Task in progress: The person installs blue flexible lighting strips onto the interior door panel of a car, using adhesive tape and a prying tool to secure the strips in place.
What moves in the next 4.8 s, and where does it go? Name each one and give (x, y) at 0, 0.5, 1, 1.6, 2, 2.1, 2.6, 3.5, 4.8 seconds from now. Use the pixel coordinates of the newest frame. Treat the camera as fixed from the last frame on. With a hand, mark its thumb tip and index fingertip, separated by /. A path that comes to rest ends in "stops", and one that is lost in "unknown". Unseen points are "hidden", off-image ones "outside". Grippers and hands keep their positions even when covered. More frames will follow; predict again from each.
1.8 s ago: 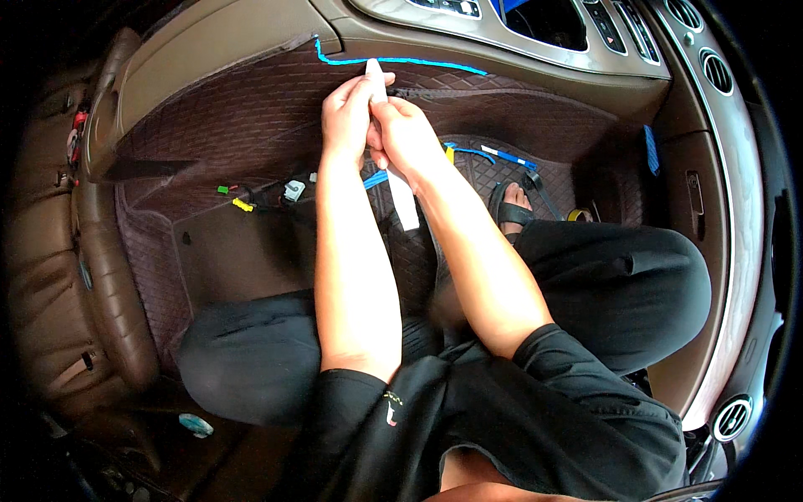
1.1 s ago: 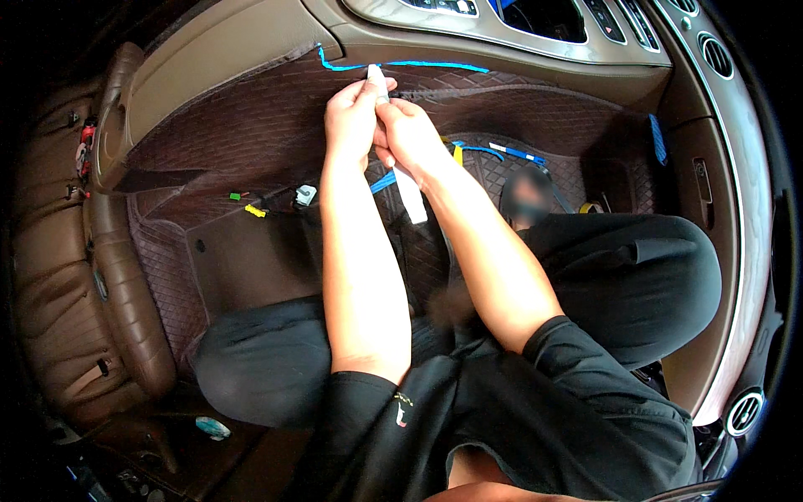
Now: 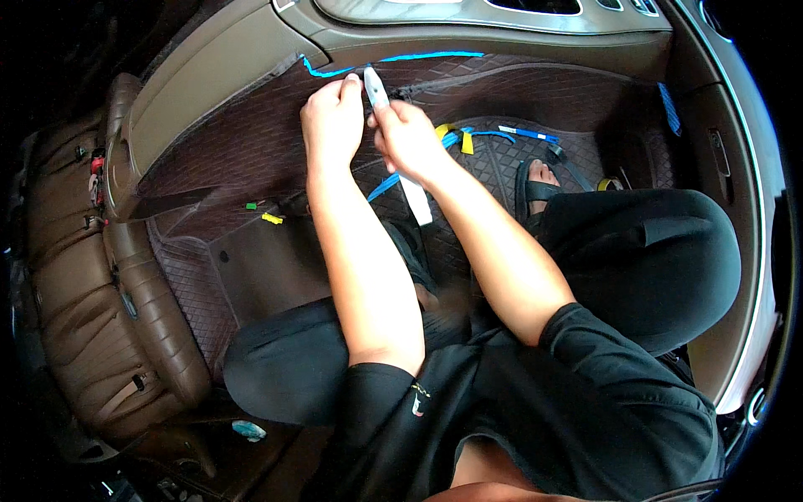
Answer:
flat metal pry tool with rounded tip: (397, 146) (407, 147) (403, 156) (423, 112) (431, 92) (428, 90) (404, 109) (399, 138) (397, 141)
left hand: (358, 76)/(363, 90) (371, 77)/(374, 79) (331, 119)/(341, 125) (291, 131)/(294, 131) (313, 128)/(322, 127) (316, 126)/(322, 127) (318, 117)/(321, 128) (320, 119)/(320, 129) (316, 128)/(324, 132)
right hand: (381, 107)/(374, 129) (394, 101)/(385, 121) (383, 116)/(381, 136) (407, 108)/(411, 111) (427, 100)/(429, 90) (428, 98)/(427, 87) (390, 99)/(392, 108) (375, 105)/(372, 121) (377, 103)/(374, 123)

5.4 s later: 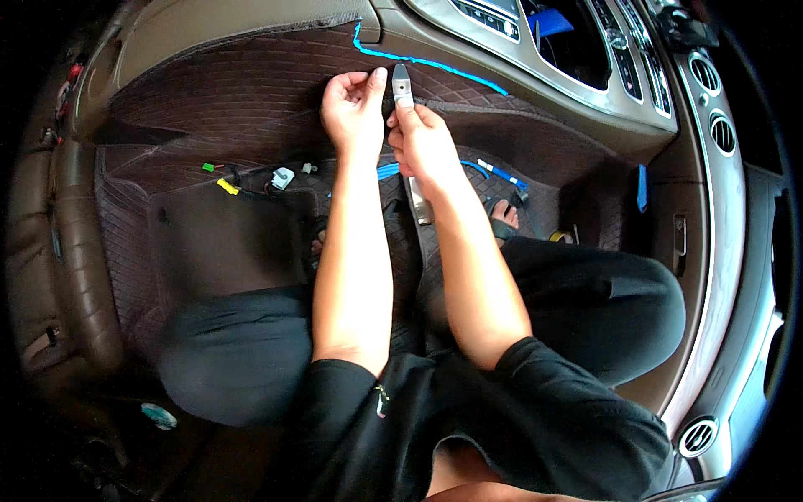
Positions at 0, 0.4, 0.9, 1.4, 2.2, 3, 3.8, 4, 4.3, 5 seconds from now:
flat metal pry tool with rounded tip: (410, 143) (407, 137) (406, 136) (412, 145) (407, 142) (408, 148) (400, 145) (394, 146) stops
left hand: (380, 71)/(365, 79) (376, 72)/(363, 81) (395, 87)/(394, 82) (401, 73)/(399, 74) (397, 80)/(396, 77) (386, 81)/(391, 83) stops
right hand: (399, 102)/(391, 125) (396, 104)/(388, 129) (397, 109)/(391, 135) (406, 134)/(393, 151) (402, 132)/(389, 149) (403, 130)/(390, 144) (397, 131)/(383, 154) (393, 131)/(380, 151) (388, 134)/(377, 150) (387, 136)/(374, 153)

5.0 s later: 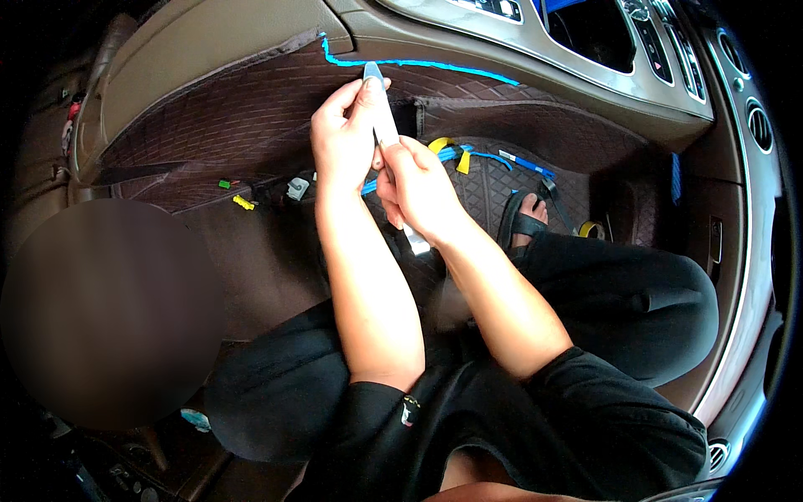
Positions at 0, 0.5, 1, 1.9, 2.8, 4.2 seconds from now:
flat metal pry tool with rounded tip: (393, 154) (386, 151) (381, 152) (399, 155) (394, 153) (380, 137)
left hand: (374, 81)/(385, 82) (370, 78)/(375, 79) (367, 75)/(376, 88) (363, 67)/(371, 83) (362, 68)/(373, 81) (356, 86)/(367, 98)
right hand: (388, 145)/(376, 166) (379, 137)/(368, 159) (370, 141)/(359, 163) (387, 137)/(379, 163) (385, 129)/(373, 155) (379, 119)/(386, 130)

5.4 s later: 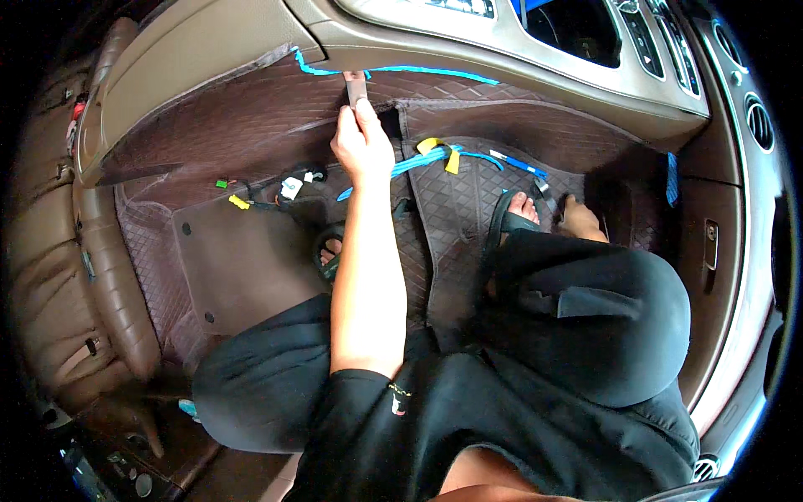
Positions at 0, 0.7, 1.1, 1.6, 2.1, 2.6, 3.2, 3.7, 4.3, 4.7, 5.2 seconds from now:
flat metal pry tool with rounded tip: (363, 132) (381, 125) (395, 121) (387, 124) (385, 121) (384, 122) stops
forked metal pry tool: (555, 211) (562, 186) (482, 125) (428, 166) (428, 164) (422, 158) (391, 145) (423, 168) (433, 162) (415, 151) (413, 173)
left hand: (364, 97)/(373, 114) (383, 88)/(384, 105) (394, 81)/(395, 97) (381, 88)/(394, 97) (379, 89)/(394, 96) (380, 88)/(391, 95) (379, 97)/(388, 108) (377, 82)/(391, 87) (376, 82)/(387, 89) (377, 84)/(388, 92) (378, 80)/(393, 89)
right hand: (567, 227)/(574, 207) (556, 191)/(556, 194) (459, 134)/(483, 135) (411, 129)/(399, 136) (413, 121)/(399, 125) (406, 112)/(392, 120) (394, 98)/(379, 112) (419, 119)/(400, 129) (426, 103)/(408, 120) (420, 95)/(403, 114) (413, 114)/(397, 134)

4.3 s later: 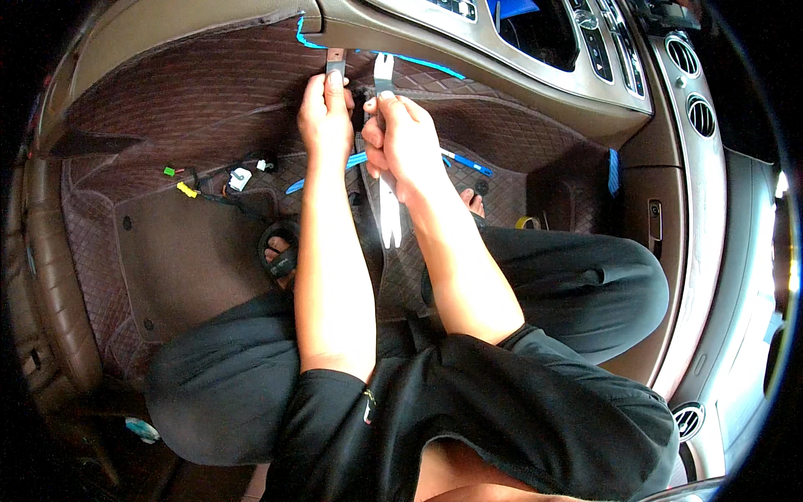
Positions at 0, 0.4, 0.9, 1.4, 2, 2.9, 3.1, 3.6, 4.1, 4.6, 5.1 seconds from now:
flat metal pry tool with rounded tip: (331, 117) (329, 116) (329, 117) (330, 118) (335, 120) (354, 161) (381, 149) (372, 135) (371, 137) (342, 120) (340, 120)
forked metal pry tool: (386, 151) (369, 140) (365, 162) (376, 145) (378, 173) (399, 197) (407, 191) (401, 201) (400, 199) (400, 201) (389, 147)
left hand: (335, 75)/(342, 84) (335, 77)/(341, 87) (335, 74)/(347, 84) (337, 73)/(347, 83) (337, 75)/(353, 85) (356, 132)/(363, 132) (385, 123)/(388, 122) (376, 102)/(378, 103) (377, 98)/(381, 107) (361, 86)/(365, 89) (359, 81)/(359, 84)
right hand: (386, 94)/(366, 109) (379, 87)/(361, 104) (371, 104)/(354, 123) (377, 82)/(362, 103) (377, 134)/(368, 152) (397, 161)/(398, 165) (410, 163)/(406, 162) (415, 174)/(403, 180) (414, 174)/(403, 182) (411, 173)/(402, 180) (398, 109)/(378, 120)

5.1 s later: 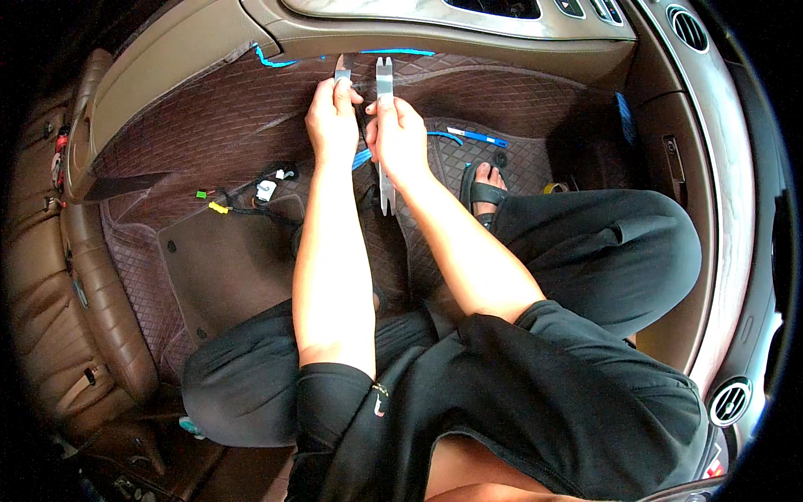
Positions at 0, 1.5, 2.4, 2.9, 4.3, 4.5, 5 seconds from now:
flat metal pry tool with rounded tip: (338, 120) (334, 118) (339, 117) (338, 118) (352, 119) (379, 142) (385, 120)
forked metal pry tool: (385, 136) (374, 132) (396, 134) (383, 134) (397, 141) (412, 141) (422, 130)
left hand: (345, 82)/(348, 84) (342, 86)/(347, 89) (346, 82)/(351, 86) (346, 83)/(353, 92) (356, 93)/(359, 99) (379, 116)/(377, 122) (391, 93)/(396, 99)
right hand: (384, 98)/(369, 112) (371, 89)/(359, 113) (392, 80)/(380, 103) (387, 74)/(374, 94) (399, 93)/(383, 114) (420, 95)/(405, 112) (438, 90)/(420, 103)

